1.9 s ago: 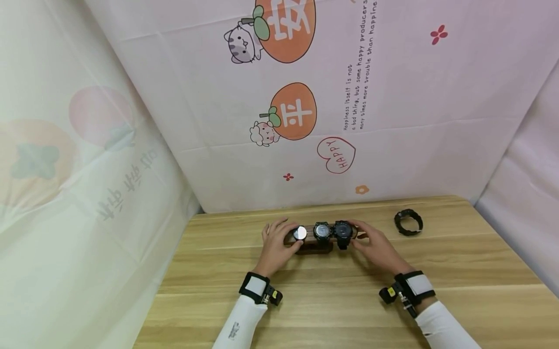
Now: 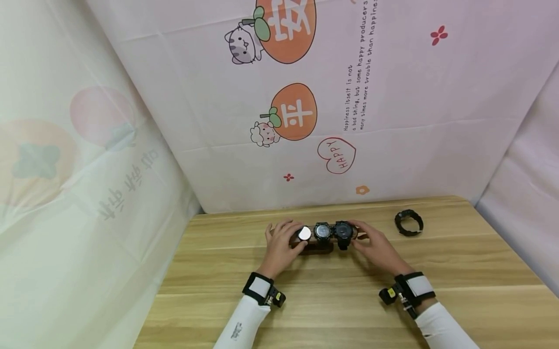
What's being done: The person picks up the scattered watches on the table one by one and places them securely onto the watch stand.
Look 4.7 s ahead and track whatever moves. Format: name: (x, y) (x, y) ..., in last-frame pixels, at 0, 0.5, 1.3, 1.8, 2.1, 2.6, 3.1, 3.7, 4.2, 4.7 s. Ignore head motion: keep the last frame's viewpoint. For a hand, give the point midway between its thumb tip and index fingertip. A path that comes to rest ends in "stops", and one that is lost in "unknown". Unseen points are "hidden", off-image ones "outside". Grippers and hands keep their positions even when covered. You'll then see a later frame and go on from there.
left hand: (310, 233) (310, 234) (301, 237) (292, 237) (290, 238) (286, 240) (283, 243) (282, 252) stops
right hand: (355, 231) (355, 231) (355, 231) (361, 230) (367, 229) (381, 228) (399, 222) (414, 219) (423, 218) (424, 218)

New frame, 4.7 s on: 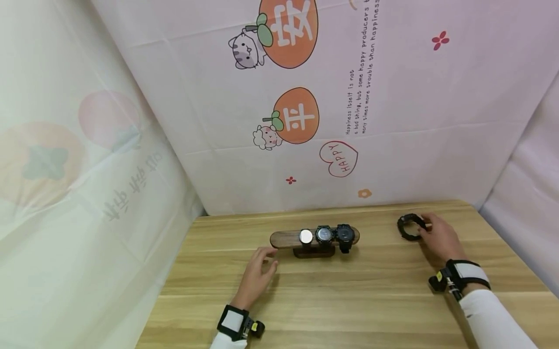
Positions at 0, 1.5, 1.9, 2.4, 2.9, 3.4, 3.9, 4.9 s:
black digital sports watch: (411, 227) (411, 231) (409, 232) (405, 236) (397, 240) (390, 245) (384, 252) (374, 260)
left hand: (283, 257) (285, 259) (286, 259) (286, 259) (287, 259) (290, 260) (292, 262) (298, 263)
right hand: (427, 222) (429, 227) (427, 228) (420, 228) (412, 234) (405, 239) (399, 244) (388, 253)

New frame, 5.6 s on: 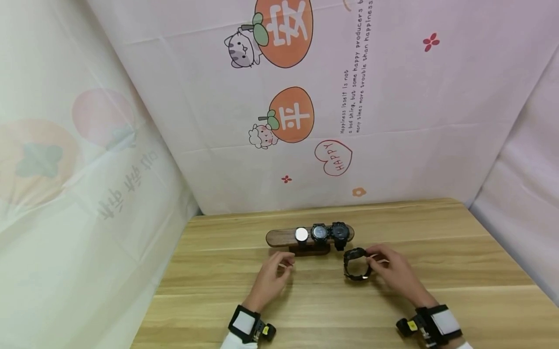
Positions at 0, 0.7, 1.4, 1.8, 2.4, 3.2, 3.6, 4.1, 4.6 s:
black digital sports watch: (357, 264) (344, 263) (332, 261) (327, 259) (324, 256) stops
left hand: (299, 261) (311, 257) (319, 253) (321, 251) (323, 251) stops
right hand: (372, 255) (358, 255) (346, 254) (342, 253) (338, 253) (338, 249) (337, 249) (334, 252) (334, 253)

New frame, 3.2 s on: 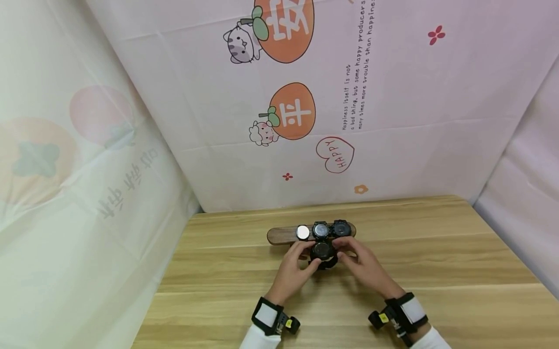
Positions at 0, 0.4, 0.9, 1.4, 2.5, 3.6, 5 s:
black digital sports watch: (324, 254) (325, 253) (324, 254) (322, 254) (321, 257) (319, 260) (309, 257)
left hand: (324, 251) (324, 252) (322, 252) (324, 254) (326, 257) (325, 259) (315, 257)
right hand: (340, 248) (339, 247) (336, 250) (335, 252) (329, 258) (355, 236) (355, 230)

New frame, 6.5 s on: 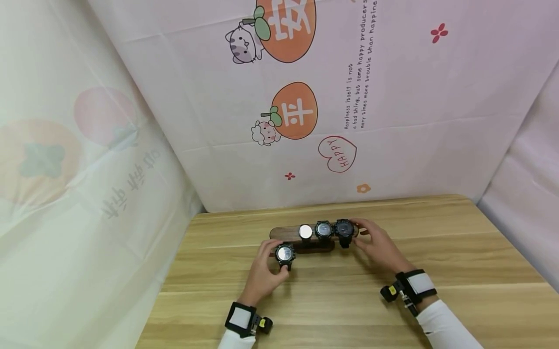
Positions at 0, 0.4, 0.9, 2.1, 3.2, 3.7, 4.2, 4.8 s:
black digital sports watch: (285, 255) (278, 254) (270, 253) (266, 244) (272, 236) (278, 235) (281, 234) (288, 233)
left hand: (289, 254) (283, 255) (276, 253) (272, 244) (278, 237) (283, 234) (286, 234) (293, 232)

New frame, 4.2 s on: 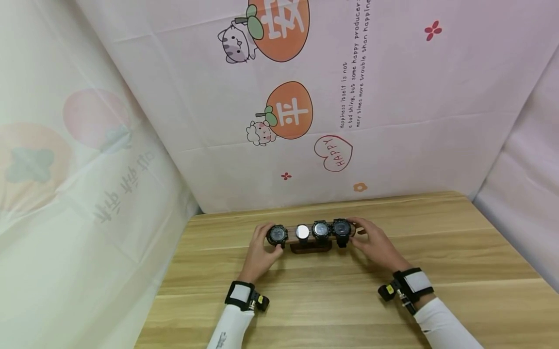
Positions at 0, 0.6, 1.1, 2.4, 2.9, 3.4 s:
black digital sports watch: (278, 235) (285, 233) (286, 233) (287, 231) (290, 229) (294, 227)

